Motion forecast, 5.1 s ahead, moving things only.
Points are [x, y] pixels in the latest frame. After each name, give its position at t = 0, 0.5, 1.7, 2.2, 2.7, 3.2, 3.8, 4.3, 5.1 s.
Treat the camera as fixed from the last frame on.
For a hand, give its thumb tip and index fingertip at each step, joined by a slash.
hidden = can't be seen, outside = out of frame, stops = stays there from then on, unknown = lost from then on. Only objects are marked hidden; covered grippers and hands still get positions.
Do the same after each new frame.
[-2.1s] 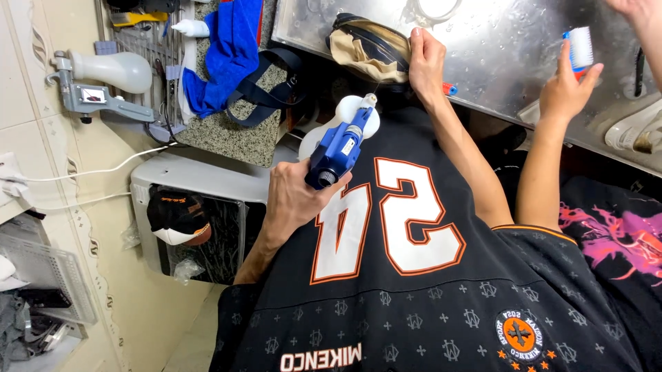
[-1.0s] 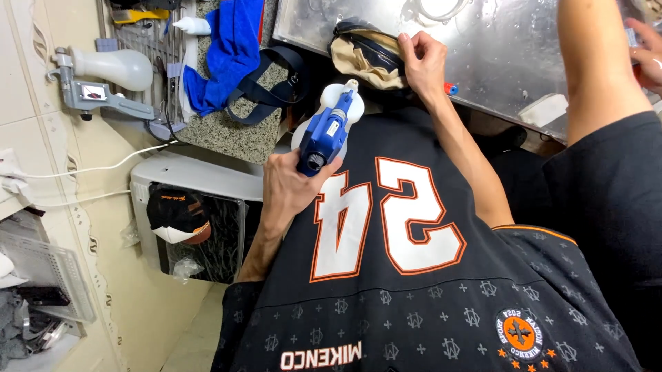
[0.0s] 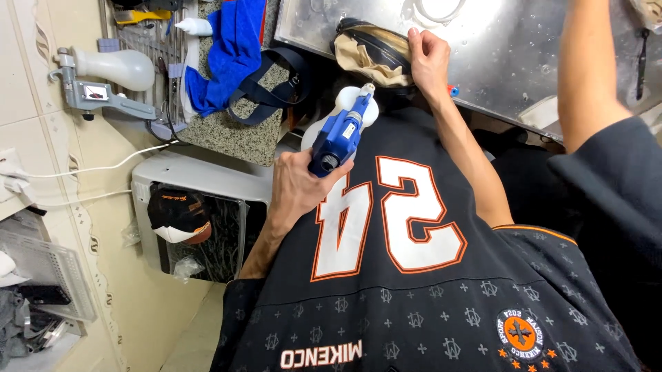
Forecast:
blue spray gun with white bottle: [338, 136] [322, 118] [333, 114] [331, 108] [316, 106] [309, 107] [311, 109] [318, 106] [324, 84]
navy pouch with beige lining: [373, 55] [382, 42] [384, 45] [384, 48] [377, 57] [386, 34] [393, 27] [385, 30] [383, 36]
left hand: [349, 165]/[329, 169] [335, 146]/[313, 159] [343, 144]/[323, 145] [340, 139]/[319, 144] [329, 134]/[317, 139] [323, 135]/[311, 143] [323, 137]/[312, 145] [329, 135]/[317, 139] [336, 111]/[326, 110]
right hand: [413, 29]/[413, 52] [422, 16]/[418, 37] [423, 18]/[417, 42] [421, 22]/[417, 47] [352, 33]/[353, 12] outside outside outside outside

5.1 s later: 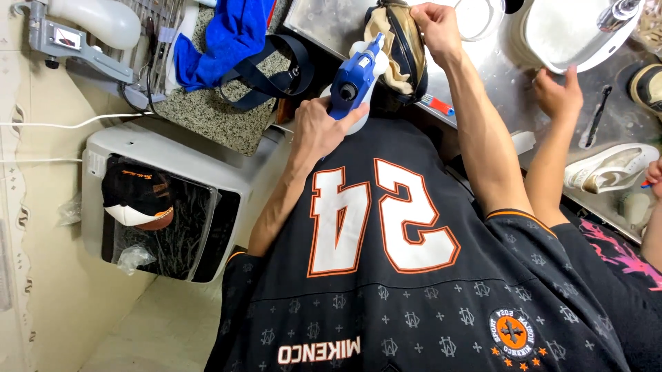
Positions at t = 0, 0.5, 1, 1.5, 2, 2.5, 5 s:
blue spray gun with white bottle: [354, 81] [350, 82] [355, 86] [354, 81] [352, 81] [343, 87] [325, 86]
left hand: [364, 108]/[348, 107] [361, 108]/[343, 110] [364, 114]/[343, 116] [367, 108]/[346, 121] [364, 108]/[347, 118] [349, 112]/[337, 117] [340, 110]/[331, 122]

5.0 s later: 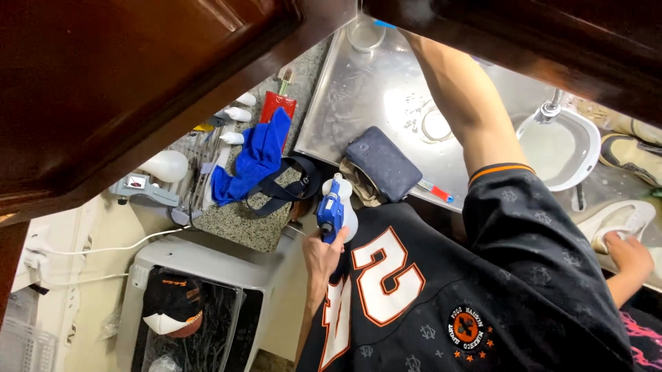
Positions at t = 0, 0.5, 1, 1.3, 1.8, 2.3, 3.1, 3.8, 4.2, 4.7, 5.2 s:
blue spray gun with white bottle: [332, 210] [332, 201] [334, 199] [327, 205] [349, 201] [359, 192] [363, 191] [360, 194] [364, 206] stops
narrow blue brush with red handle: hidden [492, 184] [488, 241] stops
left hand: [345, 227]/[340, 236] [346, 217]/[341, 224] [347, 217]/[341, 225] [340, 221]/[335, 227] [358, 222]/[350, 228] [366, 211]/[356, 209] [369, 211]/[356, 209] [367, 216]/[355, 216] [371, 227]/[354, 228] stops

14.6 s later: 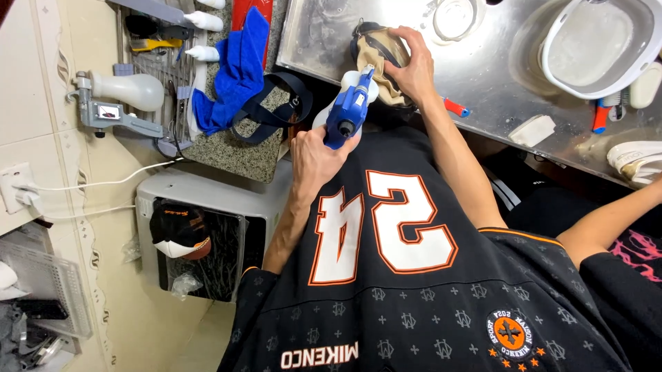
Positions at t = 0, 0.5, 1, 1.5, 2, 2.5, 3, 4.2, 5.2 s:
blue spray gun with white bottle: [349, 110] [348, 107] [349, 109] [358, 117] [380, 120] [381, 115] [384, 113] [382, 113] [378, 116]
navy pouch with beige lining: [381, 60] [381, 60] [381, 60] [384, 62] [391, 65] [394, 64] [392, 66] [387, 67] [384, 67]
left hand: [358, 136]/[339, 137] [357, 133]/[337, 135] [358, 134]/[338, 136] [367, 142]/[348, 140] [382, 145]/[363, 138] [382, 142]/[363, 136] [386, 140]/[367, 134] [382, 142]/[361, 136] [379, 143]/[358, 137]
right hand: [382, 64]/[392, 31] [383, 63]/[392, 30] [384, 62]/[392, 30] [403, 77]/[407, 43] [431, 69]/[445, 68] [431, 70]/[444, 71] [428, 72]/[442, 74] [423, 72]/[434, 69] [418, 72]/[431, 66]

